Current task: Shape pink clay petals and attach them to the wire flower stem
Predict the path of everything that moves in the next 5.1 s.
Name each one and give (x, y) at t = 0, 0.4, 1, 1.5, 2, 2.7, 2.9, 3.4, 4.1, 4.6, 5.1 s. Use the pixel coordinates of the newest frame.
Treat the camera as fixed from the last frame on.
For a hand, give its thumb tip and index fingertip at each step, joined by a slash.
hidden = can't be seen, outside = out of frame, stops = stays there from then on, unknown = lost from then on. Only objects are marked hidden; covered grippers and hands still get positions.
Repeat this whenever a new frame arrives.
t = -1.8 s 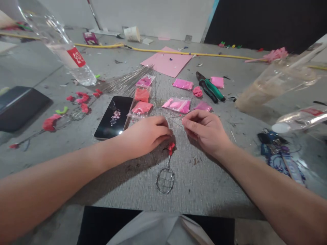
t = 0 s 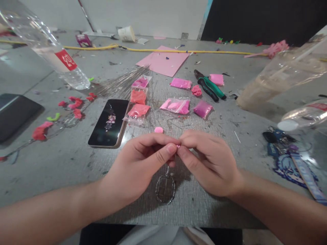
tiny pink clay bit: (178, 146) (178, 148) (179, 152) (178, 154) (179, 154) (178, 161) (179, 161) (175, 156) (176, 151) hidden hidden
left hand: (179, 146)/(182, 145) (181, 151)/(186, 148) (178, 159)/(189, 156) (180, 159)/(183, 154) (178, 154)/(184, 155) (176, 160)/(182, 167) (176, 163)/(186, 164) (176, 154)/(181, 159) (176, 150)/(178, 156) (175, 146)/(172, 152) (157, 122)/(151, 130)
right hand: (179, 151)/(177, 163) (179, 151)/(182, 162) (179, 155)/(188, 166) (181, 157)/(189, 168) (181, 158)/(188, 169) (177, 165)/(187, 175) (177, 165)/(186, 173) (173, 165)/(185, 173) (180, 155)/(181, 157) (185, 149)/(178, 152) (185, 128)/(183, 129)

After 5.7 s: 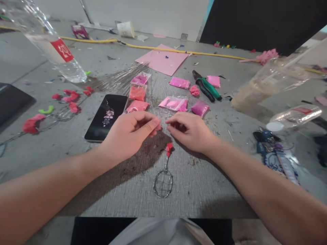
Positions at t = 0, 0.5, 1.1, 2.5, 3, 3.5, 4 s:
light pink clay lump: (163, 122) (165, 121) (166, 126) (166, 128) (167, 135) (159, 131) (157, 130)
left hand: (159, 122)/(160, 130) (162, 122)/(156, 129) (162, 123)/(161, 121) (168, 130)/(173, 131) (172, 136)/(170, 135) (162, 120)/(167, 132) (162, 122)/(155, 129)
right hand: (169, 128)/(166, 127) (163, 124)/(165, 123) (165, 127)/(161, 129) (167, 131)/(164, 131) (194, 97)/(190, 95) (191, 94)/(194, 90) (199, 92)/(197, 93)

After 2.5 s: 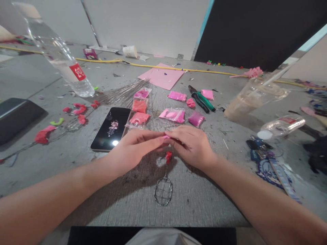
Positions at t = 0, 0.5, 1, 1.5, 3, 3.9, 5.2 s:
light pink clay lump: (166, 137) (166, 143) (161, 140) (159, 139) hidden hidden (161, 138)
left hand: (168, 139)/(172, 140) (171, 144)/(169, 143) (163, 130)/(166, 141) (163, 132)/(156, 139) (164, 140)/(166, 144) (163, 140)/(165, 144) (161, 132)/(162, 133)
right hand: (167, 140)/(164, 140) (190, 109)/(186, 108) (188, 105)/(190, 102) (195, 104)/(193, 105) (186, 103)/(188, 103) (194, 98)/(189, 100) (200, 98)/(198, 97)

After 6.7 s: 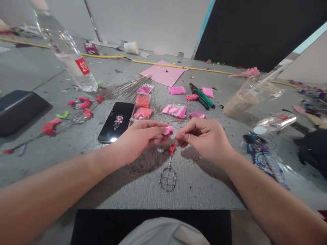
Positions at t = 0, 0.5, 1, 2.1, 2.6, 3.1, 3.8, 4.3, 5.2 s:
right hand: (174, 136)/(181, 139) (179, 126)/(179, 131) (185, 122)/(187, 131) (176, 135)/(185, 138) (176, 133)/(181, 129) (181, 128)/(183, 140) (182, 130)/(184, 139) (174, 133)/(174, 128) (176, 135)/(176, 130)

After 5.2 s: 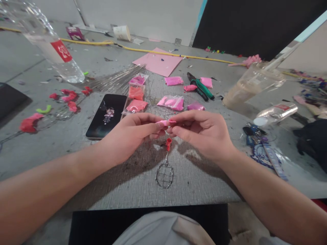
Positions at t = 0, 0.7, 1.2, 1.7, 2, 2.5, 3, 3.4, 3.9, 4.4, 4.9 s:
light pink clay lump: (165, 123) (164, 123) (163, 125) (164, 125) (166, 124) (167, 130) (163, 123) (157, 127) (168, 127) (169, 130) (169, 126)
left hand: (169, 125)/(166, 125) (168, 125)/(167, 123) (170, 128)/(169, 125) (170, 126)/(167, 126) (167, 127)/(168, 126) (166, 131)/(163, 133) (166, 128)/(165, 128) (162, 134)/(162, 127) (170, 129)/(169, 131) (172, 130)/(170, 133) (169, 128)/(169, 130)
right hand: (172, 129)/(171, 124) (173, 127)/(164, 124) (172, 129)/(164, 126) (171, 126)/(173, 132) (165, 129)/(168, 129) (167, 134)/(168, 138) (173, 119)/(181, 121) (171, 130)/(185, 132) (170, 129)/(169, 132) (169, 132)/(167, 130) (164, 133)/(169, 129)

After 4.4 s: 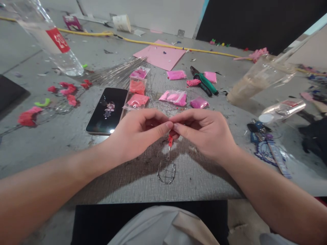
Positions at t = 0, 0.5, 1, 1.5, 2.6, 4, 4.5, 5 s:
light pink clay lump: (172, 125) (172, 121) (169, 121) (168, 119) (172, 127) (167, 109) (166, 108) (170, 115)
left hand: (175, 125)/(172, 129) (172, 123)/(172, 125) (173, 125)/(175, 126) (169, 120)/(169, 119) (173, 130)/(174, 130) (169, 110)/(167, 110) (161, 102)/(165, 107) (173, 118)/(174, 116)
right hand: (172, 127)/(171, 125) (167, 127)/(172, 124) (174, 123)/(171, 126) (173, 125)/(166, 125) (169, 130)/(174, 135) (165, 124)/(165, 126) (176, 114)/(178, 117) (172, 115)/(171, 120)

